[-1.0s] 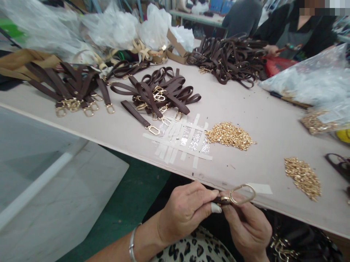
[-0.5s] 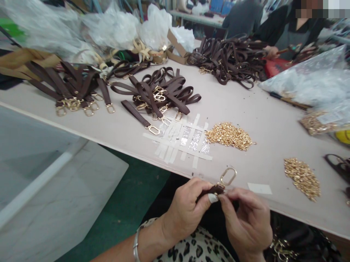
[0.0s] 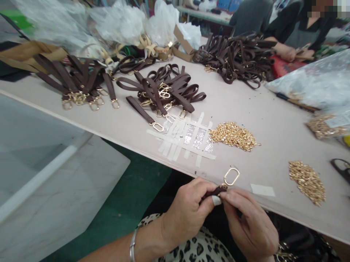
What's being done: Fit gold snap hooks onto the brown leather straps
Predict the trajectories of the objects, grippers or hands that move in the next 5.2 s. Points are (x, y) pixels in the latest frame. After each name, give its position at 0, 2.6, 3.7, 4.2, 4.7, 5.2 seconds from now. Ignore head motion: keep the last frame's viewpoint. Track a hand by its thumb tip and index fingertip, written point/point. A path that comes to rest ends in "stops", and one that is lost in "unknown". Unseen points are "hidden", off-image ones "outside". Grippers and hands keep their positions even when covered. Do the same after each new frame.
brown leather strap with gold snap hook: (142, 111) (143, 100) (141, 135) (163, 167) (177, 168) (192, 173)
left hand: (219, 198)/(223, 194) (154, 125)/(160, 121) (154, 145)/(162, 130) (178, 173)/(177, 168) (191, 174)/(192, 163) (202, 179)/(211, 164)
right hand: (225, 201)/(223, 195) outside (207, 147)/(205, 143) (231, 161)/(227, 155) (220, 155)/(218, 151) (203, 174)/(201, 173)

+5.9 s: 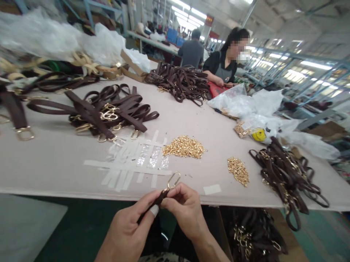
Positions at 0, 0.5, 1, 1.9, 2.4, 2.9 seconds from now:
brown leather strap with gold snap hook: (157, 201) (166, 195) (167, 201) (166, 197) (166, 202) (172, 208)
left hand: (155, 210)/(162, 193) (166, 199)/(167, 188) (174, 208)/(169, 195) (168, 203)/(175, 192) (169, 208)/(178, 198) (177, 213)/(179, 211)
right hand: (159, 202)/(167, 200) (229, 175)/(227, 171) (230, 170)/(225, 167) (174, 200)/(175, 196) (176, 199)/(182, 192) (177, 210)/(185, 190)

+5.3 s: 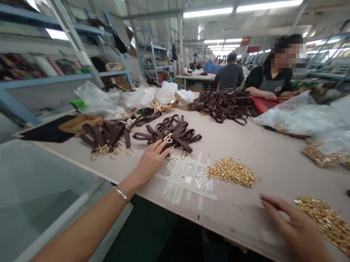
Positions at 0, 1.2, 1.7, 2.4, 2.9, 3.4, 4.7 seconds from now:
brown leather strap with gold snap hook: (163, 144) (170, 215) (180, 216) (193, 217) (198, 210) (209, 215) (209, 228)
left hand: (161, 155)/(169, 151) (177, 202)/(184, 202) unknown

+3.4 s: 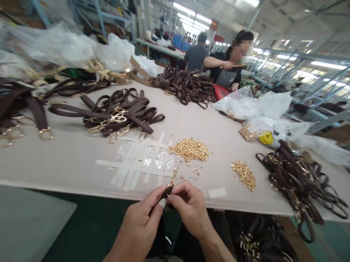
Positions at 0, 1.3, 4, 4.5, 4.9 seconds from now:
brown leather strap with gold snap hook: (165, 194) (167, 205) hidden hidden hidden
brown leather strap with gold snap hook: (39, 115) (39, 115) (29, 114) (52, 123) (59, 128)
left hand: (162, 202)/(170, 187) (175, 212)/(183, 196) (59, 132)/(49, 126) (55, 131)/(46, 126) (54, 138)/(54, 141)
right hand: (169, 197)/(172, 197) (235, 176)/(233, 173) unknown

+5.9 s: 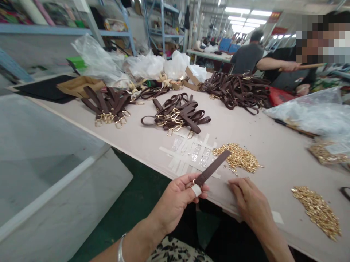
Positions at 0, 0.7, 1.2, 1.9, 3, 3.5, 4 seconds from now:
brown leather strap with gold snap hook: (211, 170) (228, 176) (229, 179) (236, 177) (232, 181) (235, 178) (236, 179)
left hand: (204, 188)/(206, 178) (219, 196)/(227, 182) (214, 202)/(222, 188) (218, 203)/(226, 192) (228, 201)/(222, 193) (227, 199)/(227, 193) (225, 198)/(230, 191)
right hand: (233, 184)/(229, 185) (222, 197)/(219, 195) (224, 199)/(221, 199) (227, 199)/(227, 202) (299, 194)/(289, 189) (274, 191)/(273, 186) (229, 200)/(228, 197)

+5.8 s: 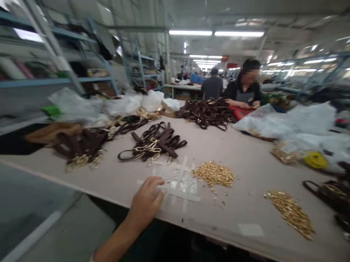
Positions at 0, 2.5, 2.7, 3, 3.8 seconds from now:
shallow cardboard tray: hidden outside outside outside (347, 124)

